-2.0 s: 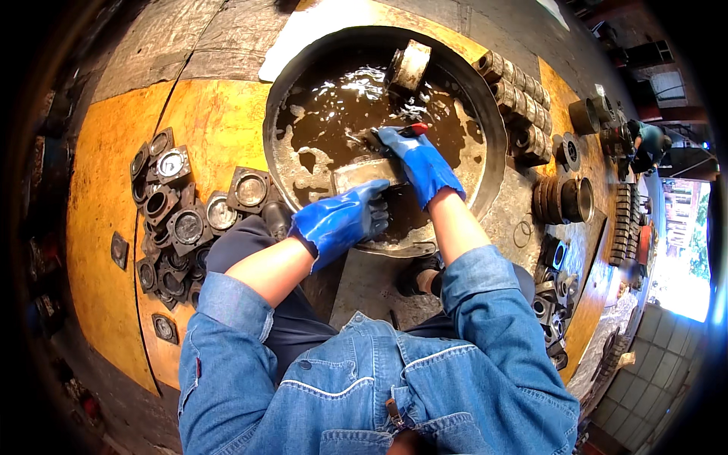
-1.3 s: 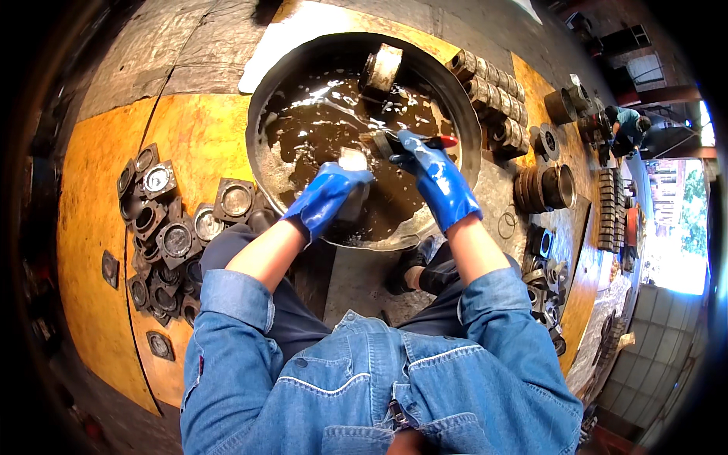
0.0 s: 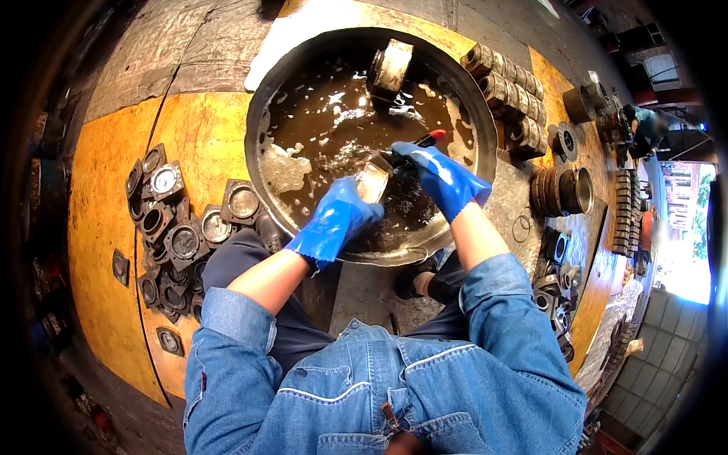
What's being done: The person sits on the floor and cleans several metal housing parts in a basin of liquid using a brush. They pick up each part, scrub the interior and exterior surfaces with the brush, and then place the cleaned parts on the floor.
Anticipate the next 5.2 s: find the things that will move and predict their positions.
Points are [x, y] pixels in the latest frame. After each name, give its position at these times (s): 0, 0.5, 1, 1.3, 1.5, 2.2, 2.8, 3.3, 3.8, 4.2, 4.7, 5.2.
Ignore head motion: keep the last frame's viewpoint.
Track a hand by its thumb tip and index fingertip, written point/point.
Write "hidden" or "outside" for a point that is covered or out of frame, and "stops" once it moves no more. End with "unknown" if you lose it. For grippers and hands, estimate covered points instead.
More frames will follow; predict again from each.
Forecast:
square metal housing with round bore: [370, 190] [366, 184] [336, 166] [328, 174] [327, 178] [329, 174] stops
brush with red-tipped black handle: [406, 151] [400, 164] [381, 144] [384, 145] [352, 135] [354, 144] [370, 218] [359, 167] [370, 161] [360, 176] [377, 190] [370, 166]
left hand: [377, 206]/[360, 197] [380, 203]/[368, 198] [337, 167]/[333, 166] [330, 162]/[335, 166] [321, 161]/[327, 167] [305, 148]/[306, 153] [302, 145]/[314, 155] [312, 146]/[325, 166] stops
right hand: [404, 146]/[393, 149] [388, 164]/[390, 170] [383, 145]/[376, 136] [379, 137]/[388, 137] [346, 132]/[354, 124] [345, 141]/[344, 145] [368, 214]/[365, 213] [352, 169]/[359, 169] [374, 147]/[361, 146] [354, 172]/[356, 161] [374, 191]/[359, 179] [360, 172]/[362, 170]

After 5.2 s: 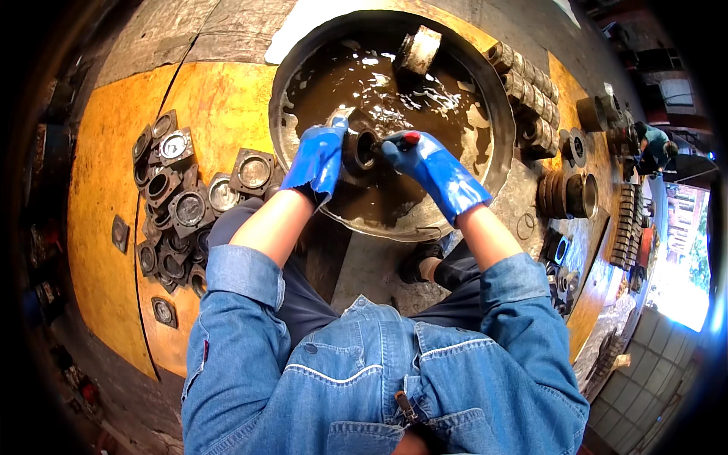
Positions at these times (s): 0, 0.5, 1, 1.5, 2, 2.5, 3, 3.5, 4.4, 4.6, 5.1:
brush with red-tipped black handle: [394, 144] [429, 157] [366, 182] [404, 118] [410, 166] [422, 131] [410, 169] [393, 119] [388, 146] [384, 145] [391, 143]
left hand: [343, 121]/[351, 137] [349, 121]/[353, 136] [332, 122]/[333, 132] [335, 127]/[339, 126] [332, 128]/[336, 127] [338, 128]/[341, 123] [336, 123]/[336, 129] [341, 114]/[343, 135] [339, 125]/[339, 130] [341, 122]/[343, 126] [367, 113]/[363, 133]
right hand: [384, 149]/[385, 148] [418, 151]/[414, 157] [358, 177]/[352, 173] [418, 112]/[404, 110] [399, 161]/[391, 175] [421, 130]/[422, 129] [397, 165]/[394, 165] [391, 119]/[390, 118] [395, 134]/[378, 136] [377, 145]/[381, 144] [385, 146]/[381, 142]

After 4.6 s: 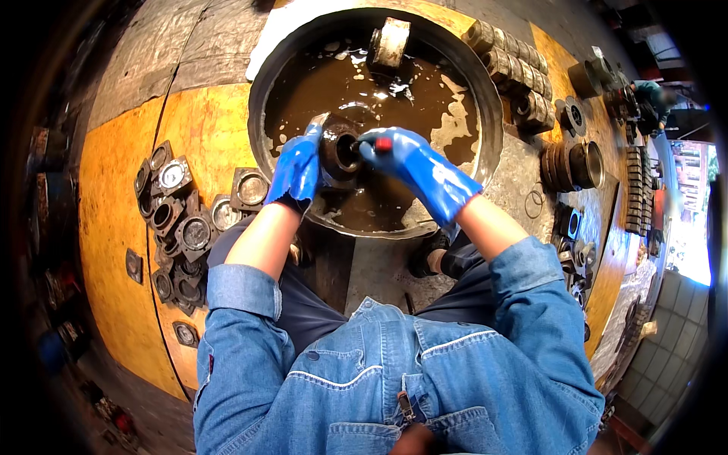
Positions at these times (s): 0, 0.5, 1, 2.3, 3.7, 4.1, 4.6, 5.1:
square metal housing with round bore: [340, 148] [346, 150] [361, 158] [340, 179] [360, 156] [342, 158] [336, 164] [347, 158]
brush with red-tipped black handle: [367, 144] [374, 142] [422, 158] [382, 169] [424, 138] [428, 142] [399, 144] [401, 150]
left hand: [320, 130]/[324, 133] [342, 117]/[344, 137] [372, 124]/[370, 131] [325, 211]/[327, 169] [354, 184]/[328, 160] [333, 193]/[310, 171] [335, 191]/[310, 176] [337, 193]/[315, 169]
right hand: [360, 146]/[365, 144] [369, 145]/[365, 142] [414, 150]/[409, 147] [380, 164]/[377, 155] [419, 132]/[413, 135] [428, 138]/[410, 147] [384, 152]/[383, 151] [398, 149]/[403, 151]

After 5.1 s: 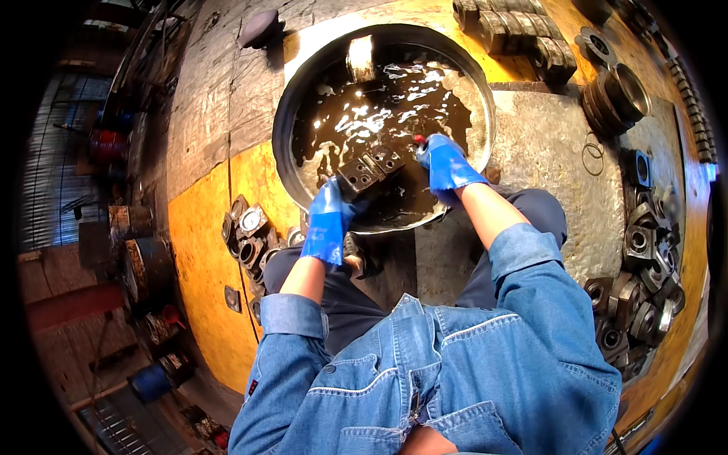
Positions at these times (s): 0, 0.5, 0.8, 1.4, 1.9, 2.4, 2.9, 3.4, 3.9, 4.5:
square metal housing with round bore: [370, 171] [360, 186] [353, 189] [370, 173] [362, 178] [364, 172] [362, 177] [368, 171] [380, 158] [366, 163]
brush with red-tipped black handle: [421, 147] [376, 158] [363, 167] [415, 133] [376, 137] [408, 132] [396, 141] [418, 130] [458, 114] hidden
left hand: [368, 202]/[347, 188] [367, 198]/[346, 184] [367, 201]/[345, 187] [368, 196]/[347, 181] [366, 200]/[346, 181] [362, 200]/[342, 186] [365, 200]/[346, 188] [368, 198]/[351, 180] [384, 178]/[366, 162] [368, 169]/[366, 169]
right hand: [416, 147]/[425, 147] [372, 166]/[374, 167] [355, 174]/[353, 171] [408, 137]/[418, 141] [369, 146]/[375, 153] [401, 139]/[409, 144] [389, 144]/[395, 150] [407, 136]/[412, 140] [405, 131]/[410, 124] [372, 200]/[373, 202]

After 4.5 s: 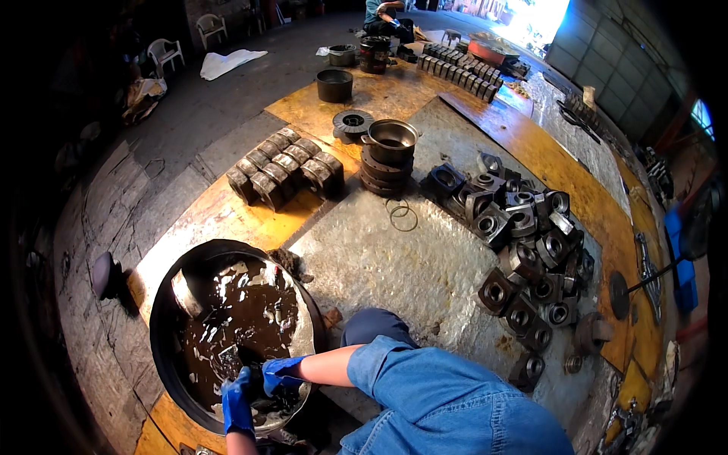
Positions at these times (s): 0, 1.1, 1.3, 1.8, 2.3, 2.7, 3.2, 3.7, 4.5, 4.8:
square metal housing with round bore: [246, 371] [258, 376] [263, 380] [276, 389] [280, 390] [276, 388] [276, 394] [276, 400] [279, 389] [281, 388]
left hand: [251, 375]/[250, 375] [230, 369]/[235, 356] [231, 369]/[235, 350] [236, 378]/[247, 358] [238, 370]/[252, 357] [235, 371]/[249, 359] [233, 371]/[249, 361] [228, 373]/[247, 365] [234, 367]/[251, 354] [233, 367]/[250, 353]
right hand: [271, 396]/[273, 396] [240, 379]/[245, 374] [238, 387]/[248, 372] [254, 399]/[271, 380] [254, 413]/[262, 373] [253, 408]/[267, 370] [252, 413]/[267, 387] [250, 420]/[266, 393] [254, 409]/[270, 381] [253, 405]/[269, 380]

